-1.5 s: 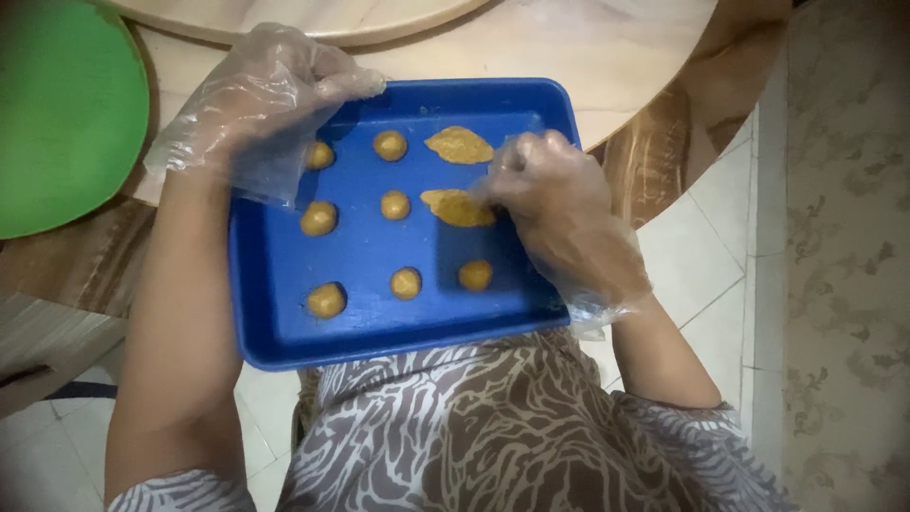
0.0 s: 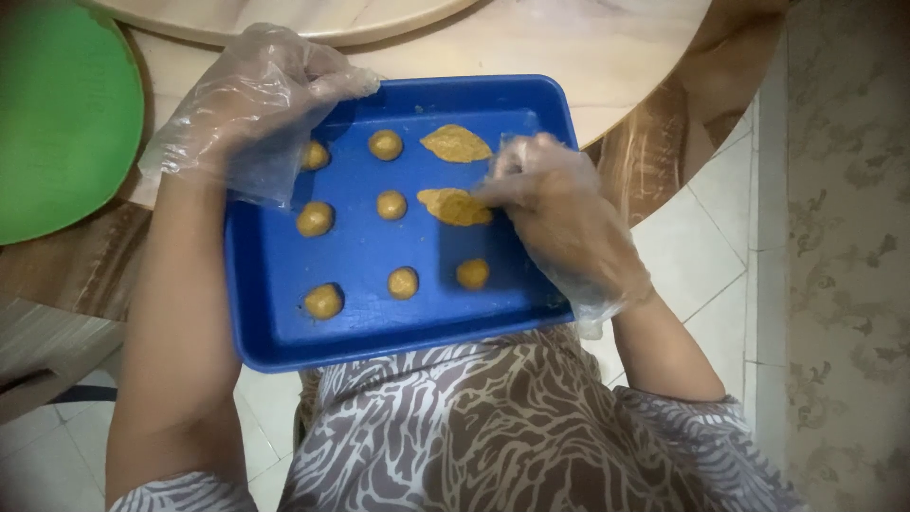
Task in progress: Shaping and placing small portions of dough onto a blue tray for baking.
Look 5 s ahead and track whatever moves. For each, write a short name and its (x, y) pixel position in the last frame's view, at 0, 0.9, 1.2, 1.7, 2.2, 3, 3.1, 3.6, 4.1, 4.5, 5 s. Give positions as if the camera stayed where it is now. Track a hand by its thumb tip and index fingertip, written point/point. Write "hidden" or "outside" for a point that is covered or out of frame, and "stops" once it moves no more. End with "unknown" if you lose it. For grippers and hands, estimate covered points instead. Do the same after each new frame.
left hand: (378, 80)/(357, 114) (379, 80)/(354, 108) (378, 81)/(320, 116) (376, 83)/(345, 119) (377, 79)/(344, 115) (378, 78)/(321, 120) (376, 82)/(339, 115) (378, 81)/(324, 114) (379, 77)/(308, 118) (379, 77)/(342, 116) (381, 77)/(326, 117)
right hand: (496, 186)/(468, 202) (521, 188)/(484, 212) (514, 194)/(474, 208) (495, 182)/(472, 193) (463, 187)/(459, 197) (421, 188)/(455, 180) (432, 205)/(447, 187) (429, 182)/(445, 169) (458, 175)/(475, 179) (482, 194)/(481, 214) (455, 204)/(484, 202)

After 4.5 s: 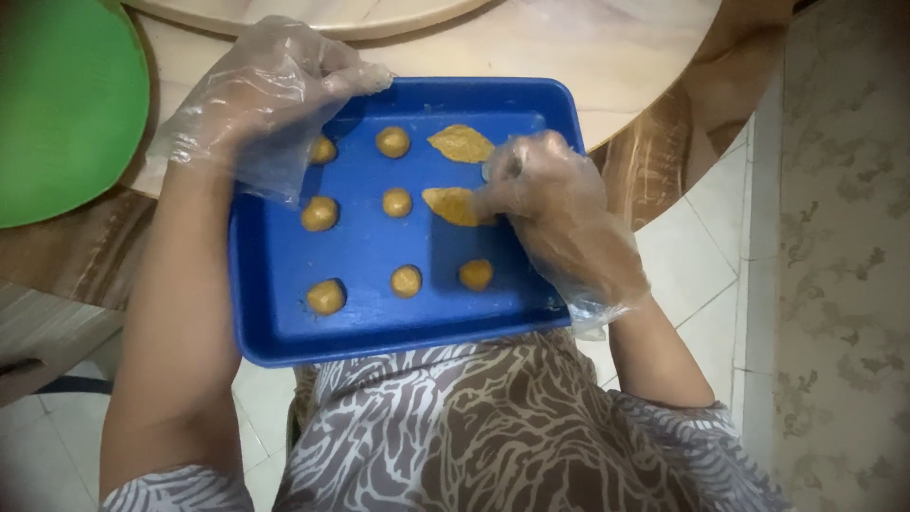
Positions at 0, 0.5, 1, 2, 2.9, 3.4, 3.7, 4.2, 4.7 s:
left hand: (392, 76)/(353, 114) (394, 77)/(337, 114) (393, 76)/(335, 119) (393, 78)/(357, 112) (394, 74)/(312, 103) (393, 76)/(329, 110) (394, 76)/(328, 114) (391, 77)/(328, 116) (390, 75)/(314, 109)
right hand: (490, 196)/(489, 216) (463, 206)/(492, 204) (498, 192)/(486, 200) (477, 187)/(491, 207) (457, 212)/(474, 188) (450, 210)/(446, 184) (456, 225)/(436, 195) (461, 207)/(489, 195) (469, 210)/(491, 217)

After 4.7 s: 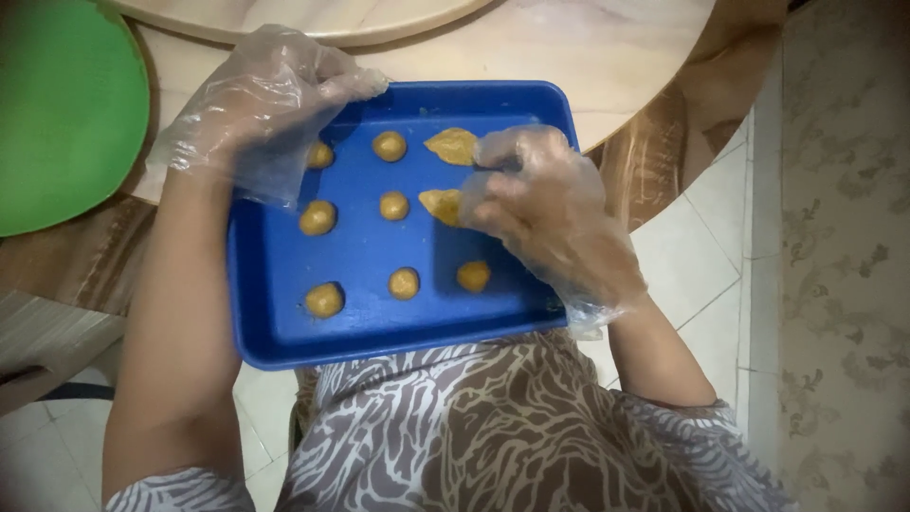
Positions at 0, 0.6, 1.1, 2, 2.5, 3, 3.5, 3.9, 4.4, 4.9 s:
left hand: (385, 77)/(310, 112) (386, 78)/(331, 117) (387, 81)/(343, 111) (389, 76)/(312, 108) (389, 76)/(327, 110) (386, 79)/(360, 113) (388, 78)/(341, 120) (389, 76)/(313, 110) stops
right hand: (466, 210)/(488, 216) (465, 204)/(498, 204) (470, 205)/(487, 228) (451, 222)/(441, 205) (453, 233)/(435, 190) (457, 223)/(447, 196) (489, 184)/(478, 174) (494, 201)/(482, 211) (494, 193)/(484, 203) (505, 199)/(490, 222)

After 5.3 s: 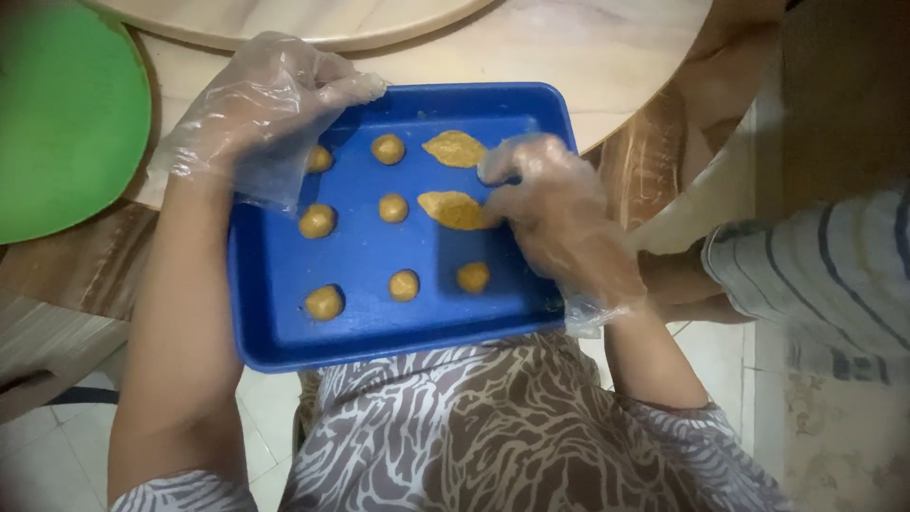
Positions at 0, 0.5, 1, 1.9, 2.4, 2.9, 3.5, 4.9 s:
yellow dough piece: (473, 277) (473, 277) (473, 277) (473, 277) (473, 277) (473, 277) hidden (453, 277)
left hand: (383, 80)/(332, 124) (384, 79)/(304, 112) (383, 83)/(329, 106) (384, 83)/(337, 126) (384, 80)/(331, 118) (384, 84)/(310, 118) (375, 86)/(342, 118) (374, 90)/(350, 104)
right hand: (493, 198)/(485, 215) (488, 196)/(483, 194) (469, 198)/(473, 196) (460, 207)/(459, 182) (451, 215)/(459, 186) (459, 210)/(457, 189) (476, 291)/(457, 277) (463, 302)/(451, 270)

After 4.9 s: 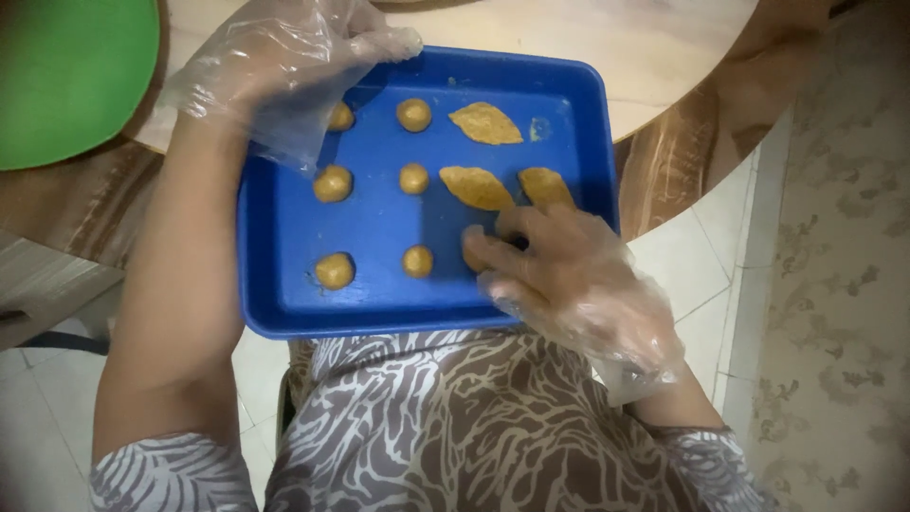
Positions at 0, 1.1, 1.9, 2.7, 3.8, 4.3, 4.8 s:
left hand: (414, 45)/(382, 59) (413, 41)/(378, 66) (417, 46)/(375, 75) (418, 42)/(378, 75) (413, 39)/(386, 54) (417, 40)/(363, 77) (415, 39)/(359, 72)
right hand: (486, 282)/(472, 248) (518, 294)/(500, 253) (525, 285)/(490, 259) (470, 244)/(489, 261) (469, 238)/(496, 255) (509, 268)/(490, 261) (523, 259)/(542, 276)

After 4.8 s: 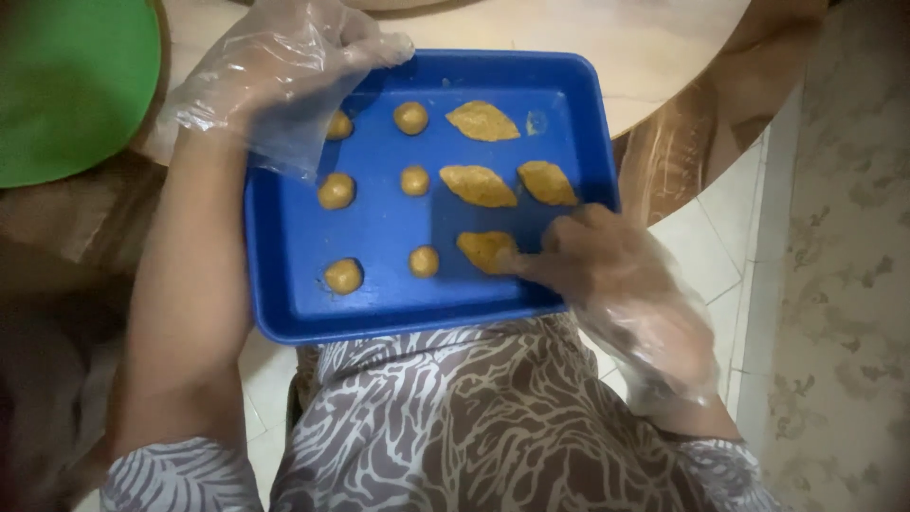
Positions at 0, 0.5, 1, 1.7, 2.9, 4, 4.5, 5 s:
blue rectangular tray: (432, 195) (435, 195) (434, 194) (434, 199) (451, 198) stops
left hand: (405, 44)/(352, 79) (412, 45)/(359, 87) (412, 37)/(347, 81) (409, 50)/(373, 74) (427, 49)/(356, 70) (432, 53)/(370, 80) (434, 54)/(367, 78) (432, 54)/(384, 85)
right hand: (520, 258)/(539, 274) (489, 231)/(533, 257) (464, 220)/(548, 252) (470, 243)/(495, 265) (480, 228)/(535, 244) (492, 213)/(478, 217) (506, 233)/(480, 213) (514, 258)/(512, 226)

